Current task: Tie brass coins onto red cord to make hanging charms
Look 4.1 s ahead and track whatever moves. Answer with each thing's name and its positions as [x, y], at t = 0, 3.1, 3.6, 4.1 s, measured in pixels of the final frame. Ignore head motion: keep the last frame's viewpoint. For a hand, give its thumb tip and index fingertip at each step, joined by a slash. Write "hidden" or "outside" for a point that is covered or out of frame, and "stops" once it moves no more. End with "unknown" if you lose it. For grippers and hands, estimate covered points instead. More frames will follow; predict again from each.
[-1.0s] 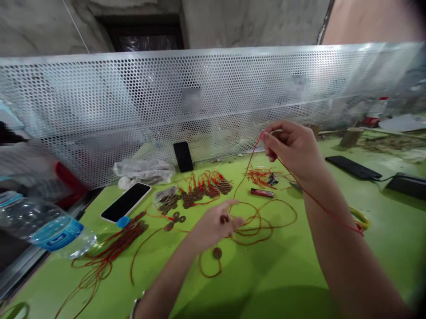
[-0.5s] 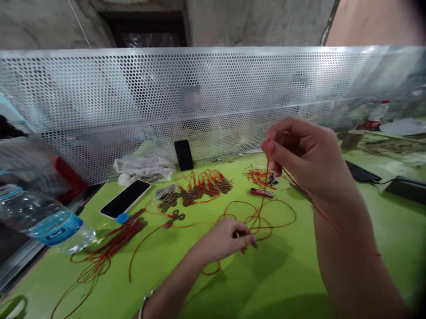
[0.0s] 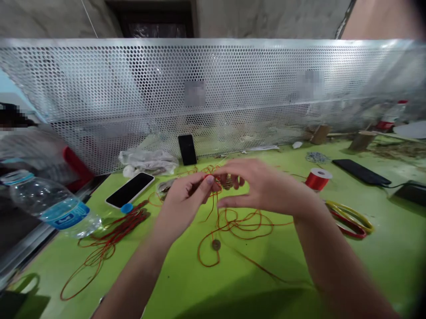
red cord: [216, 191] [198, 127] [209, 127] [222, 119]
left hand: [215, 178]/[213, 196] [194, 163]/[199, 164] [194, 163]/[200, 165] [192, 167]/[195, 167]

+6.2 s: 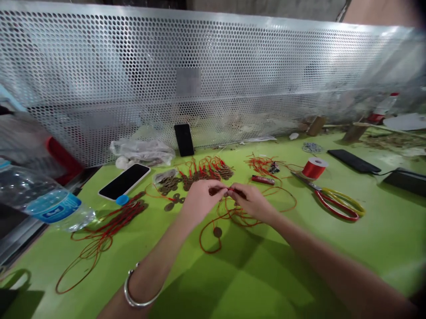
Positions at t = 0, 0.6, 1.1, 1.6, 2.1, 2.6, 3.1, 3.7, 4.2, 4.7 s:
red cord: [226, 192] [228, 189] [224, 184] [224, 188] [224, 188] [224, 189] [227, 195] [228, 193] [212, 172] [218, 188]
left hand: [228, 191]/[231, 191] [224, 185]/[224, 181] [216, 180]/[215, 175] [217, 187]/[219, 183] [212, 187]/[217, 186] [213, 185]/[219, 186] [224, 195]/[229, 197] [227, 195]/[230, 196] [178, 164]/[180, 163] unknown
right hand: [228, 192]/[231, 201] [233, 187]/[232, 197] [233, 189]/[232, 200] [233, 194]/[235, 203] [236, 191]/[237, 201] [233, 193]/[232, 187] [227, 194]/[231, 206] [229, 193]/[232, 205] [240, 182]/[242, 193] [245, 181]/[246, 190]

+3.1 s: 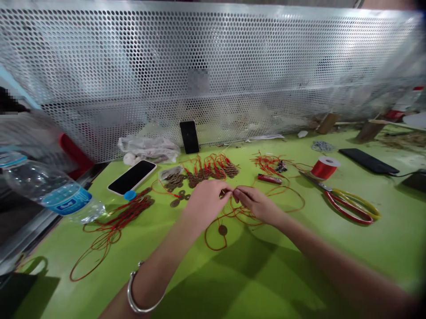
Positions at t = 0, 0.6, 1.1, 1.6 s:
red cord: [232, 192] [234, 191] [218, 168] [223, 185]
left hand: [230, 192]/[235, 194] [233, 192]/[235, 193] [184, 160]/[185, 159] unknown
right hand: [233, 191]/[236, 203] [235, 191]/[238, 202] [246, 179]/[247, 191] [251, 179]/[252, 187]

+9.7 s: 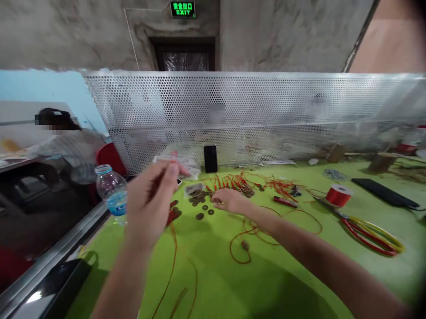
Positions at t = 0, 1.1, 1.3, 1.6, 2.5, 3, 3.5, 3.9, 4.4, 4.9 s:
red cord: [174, 244] [193, 268] [192, 269] [193, 270] [194, 273] [195, 270] [195, 267] [195, 267] [195, 267] [198, 251]
brass coin: [211, 212] [216, 213] [215, 213] [215, 212] [205, 206] [203, 206] [202, 201] [197, 202] [198, 202] [205, 204]
left hand: [179, 177]/[186, 181] [209, 213]/[211, 220] [209, 213]/[210, 221] [210, 215]/[211, 223] [205, 214]/[205, 218] [201, 209]/[201, 208] [195, 204]/[193, 205] [194, 207]/[194, 207] [195, 209]/[195, 207] [203, 207]/[204, 211]
right hand: [216, 207]/[215, 205] [215, 214]/[216, 212] [217, 215]/[216, 212] [215, 214]/[216, 213] [206, 208]/[209, 205] [203, 206]/[208, 203] [203, 203]/[201, 198] [199, 203]/[194, 200] [201, 204]/[197, 201] [222, 187]/[219, 184]

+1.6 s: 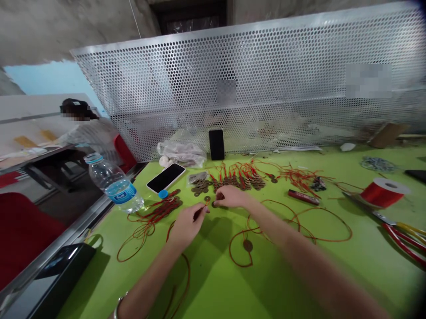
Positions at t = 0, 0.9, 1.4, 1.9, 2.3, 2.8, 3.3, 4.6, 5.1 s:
red cord: [188, 262] [188, 266] [188, 264] [187, 262] [188, 262] [188, 262] [190, 248] [185, 231] [185, 231]
brass coin: [215, 204] [201, 199] [199, 199] [197, 194] [191, 195] [192, 195] [201, 197] [212, 208] [212, 208]
red cord: [293, 223] [293, 223] [293, 223] [293, 223] [293, 223] [293, 223] [293, 223] [280, 225] [283, 225]
left hand: [207, 208]/[209, 216] [201, 207]/[202, 211] [197, 202]/[198, 201] [188, 197]/[188, 197] [188, 200]/[189, 199] [190, 202]/[191, 200] [198, 200]/[200, 204] [253, 262]/[256, 250] unknown
right hand: [215, 206]/[217, 204] [203, 201]/[207, 197] [199, 199]/[205, 196] [198, 197]/[197, 190] [193, 197]/[189, 193] [196, 197]/[192, 194] [219, 180]/[215, 177] [310, 197]/[304, 197] [317, 251]/[315, 256]

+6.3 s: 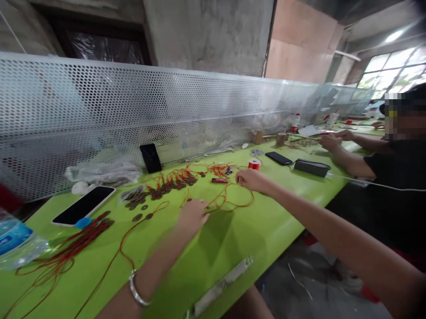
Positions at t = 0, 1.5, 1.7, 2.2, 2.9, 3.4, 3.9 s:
red cord: [226, 199] [190, 230] [193, 219] [200, 205] [190, 208] stops
left hand: [209, 213]/[208, 209] [64, 165]/[65, 160] [189, 198]/[190, 196] [193, 201]/[191, 199] [188, 220]/[189, 219] [189, 221]/[192, 219] [190, 220]/[194, 221]
right hand: [242, 182]/[238, 183] [252, 177]/[246, 175] [226, 193]/[222, 186] [193, 207]/[194, 212] [196, 215]/[194, 218] stops

